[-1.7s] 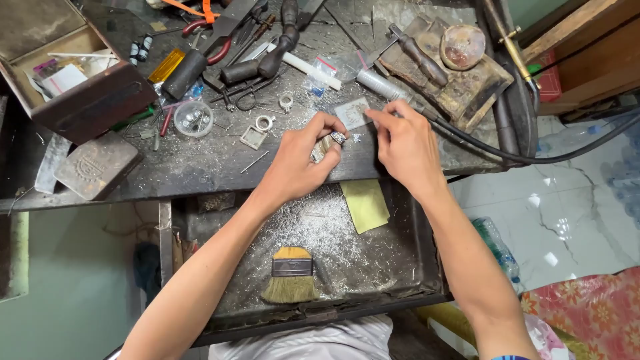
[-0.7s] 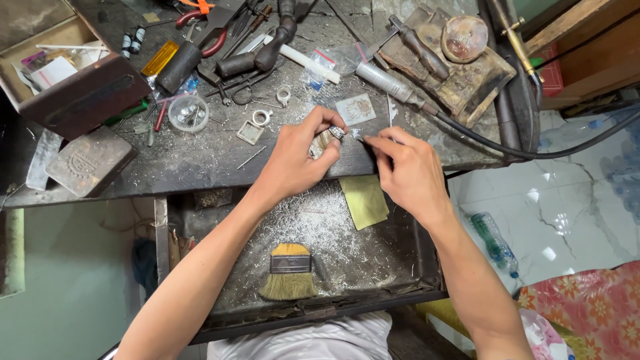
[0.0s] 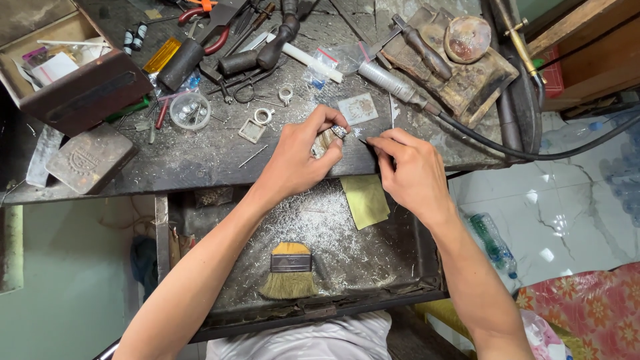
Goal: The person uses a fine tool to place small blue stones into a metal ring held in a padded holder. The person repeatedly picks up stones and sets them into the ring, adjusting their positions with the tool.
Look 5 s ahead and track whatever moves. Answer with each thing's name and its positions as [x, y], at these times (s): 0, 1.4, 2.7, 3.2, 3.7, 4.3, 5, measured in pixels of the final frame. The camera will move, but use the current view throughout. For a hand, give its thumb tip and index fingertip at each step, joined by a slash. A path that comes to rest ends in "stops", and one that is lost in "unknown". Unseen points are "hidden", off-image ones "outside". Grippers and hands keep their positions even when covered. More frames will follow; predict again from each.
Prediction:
fine stone-setting tool: [366, 141] [351, 141] [349, 140] [349, 141] [357, 134] [387, 117] [400, 99]
silver ring with stone settings: [339, 131] [338, 131] [337, 131] [338, 132] [338, 132] [338, 129] [320, 130]
left hand: [337, 145]/[344, 127] [341, 144]/[344, 126] [340, 143]/[344, 128] [339, 142]/[345, 128] [336, 143]/[345, 128] [335, 136]/[346, 124] [329, 140]/[328, 123]
right hand: [380, 147]/[369, 145] [364, 147]/[345, 140] [364, 148]/[344, 144] [369, 146]/[344, 149] [374, 145]/[356, 140] [390, 123]/[384, 110] [390, 100]/[383, 84]

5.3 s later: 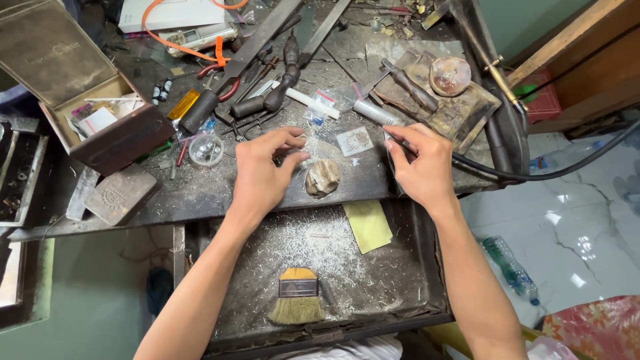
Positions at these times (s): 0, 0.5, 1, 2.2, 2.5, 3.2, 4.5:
fine stone-setting tool: [399, 143] [370, 115] [330, 90] [383, 150] [383, 152] [379, 156] [381, 158]
small zip bag of blue stones: [319, 109] [319, 109] [321, 107] [363, 144] stops
left hand: [307, 155]/[304, 146] [298, 158]/[297, 163] [292, 135]/[297, 120] [356, 151]/[357, 146] [356, 151]/[352, 151] [356, 152]/[348, 155] [359, 149]/[353, 145]
right hand: [391, 143]/[384, 130] [366, 121]/[361, 111] [320, 96]/[323, 99] [371, 156]/[372, 152] [368, 158]/[372, 154] [368, 156]/[371, 159] [372, 159]/[371, 157]

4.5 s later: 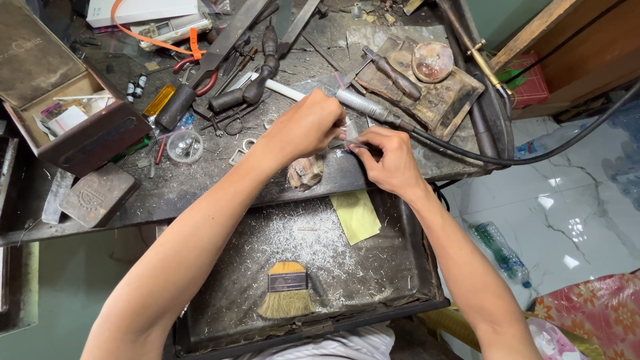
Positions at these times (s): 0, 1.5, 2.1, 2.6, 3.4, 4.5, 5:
fine stone-setting tool: [364, 146] [365, 144] [354, 106] [344, 99] [351, 136] [352, 132] [365, 157]
silver ring with stone settings: [273, 146] [273, 146] [273, 146] [273, 146] [273, 146] [310, 143] [319, 148]
small zip bag of blue stones: [346, 134] [345, 133] [332, 103] [318, 96] [293, 88] stops
left hand: [341, 137]/[335, 133] [342, 134]/[332, 136] [332, 98]/[333, 95] [321, 89]/[320, 86] [263, 123]/[266, 116] [313, 147]/[316, 133] [311, 148]/[322, 140]
right hand: [355, 147]/[353, 145] [355, 143]/[354, 142] [339, 107]/[342, 104] [332, 99]/[332, 101] [361, 140]/[350, 135] [367, 138]/[350, 134] [381, 167]/[366, 160]

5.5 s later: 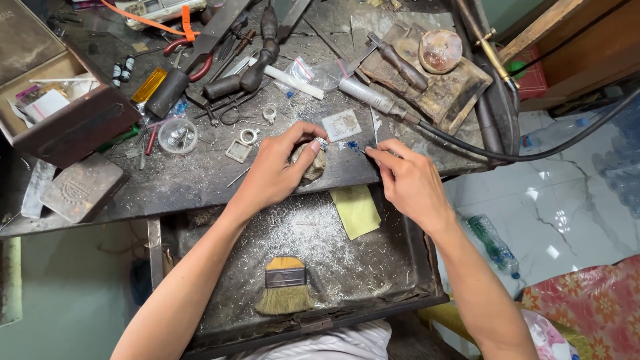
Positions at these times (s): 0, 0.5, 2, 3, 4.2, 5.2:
fine stone-setting tool: [365, 153] [365, 153] [336, 154] [333, 155] [355, 126] [364, 149]
left hand: [315, 146]/[325, 137] [315, 147]/[327, 137] [323, 155]/[329, 141] stops
right hand: [381, 160]/[369, 156] [380, 160]/[367, 156] [347, 162]/[329, 154] [346, 159]/[325, 157] [368, 131]/[353, 126] [375, 155]/[365, 150]

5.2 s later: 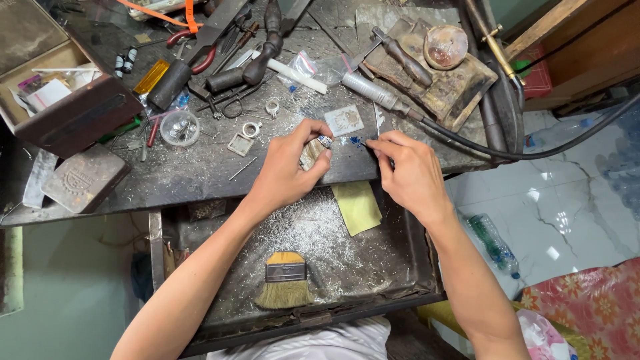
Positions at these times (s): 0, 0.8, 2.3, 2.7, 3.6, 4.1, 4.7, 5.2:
fine stone-setting tool: [367, 145] [367, 146] [367, 145] [367, 146] [367, 154] [338, 151] stops
right hand: [378, 151]/[368, 146] [379, 150]/[368, 146] [379, 151]/[368, 147] [380, 151]/[369, 146] [364, 152]/[351, 147] [348, 155]/[331, 150] stops

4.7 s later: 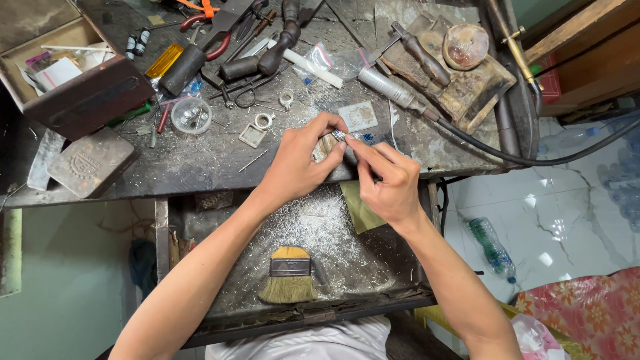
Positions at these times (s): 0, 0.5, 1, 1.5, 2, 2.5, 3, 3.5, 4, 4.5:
fine stone-setting tool: [351, 146] [351, 146] [350, 150] [352, 150] [352, 148] [354, 152] [399, 149] [396, 148] [385, 169] [363, 205]
silver ring with stone settings: [338, 135] [338, 134] [340, 137] [341, 136] [340, 137] [340, 137] [294, 95] [284, 94] [282, 89] [282, 89]
left hand: [343, 147]/[345, 131] [342, 147]/[345, 131] [343, 146]/[344, 135] [343, 145]/[345, 135] [342, 144]/[346, 134] [340, 146]/[348, 133] [298, 101]/[291, 88] [276, 96]/[281, 85] [326, 217]/[334, 218] [344, 252]/[337, 243]
right hand: [363, 151]/[345, 143] [364, 152]/[344, 145] [359, 150]/[343, 152] [361, 151]/[343, 156] [361, 150]/[343, 156] [354, 153]/[344, 149] [391, 141]/[382, 128] [388, 143]/[379, 132] [357, 171]/[352, 148] [345, 202]/[348, 208]

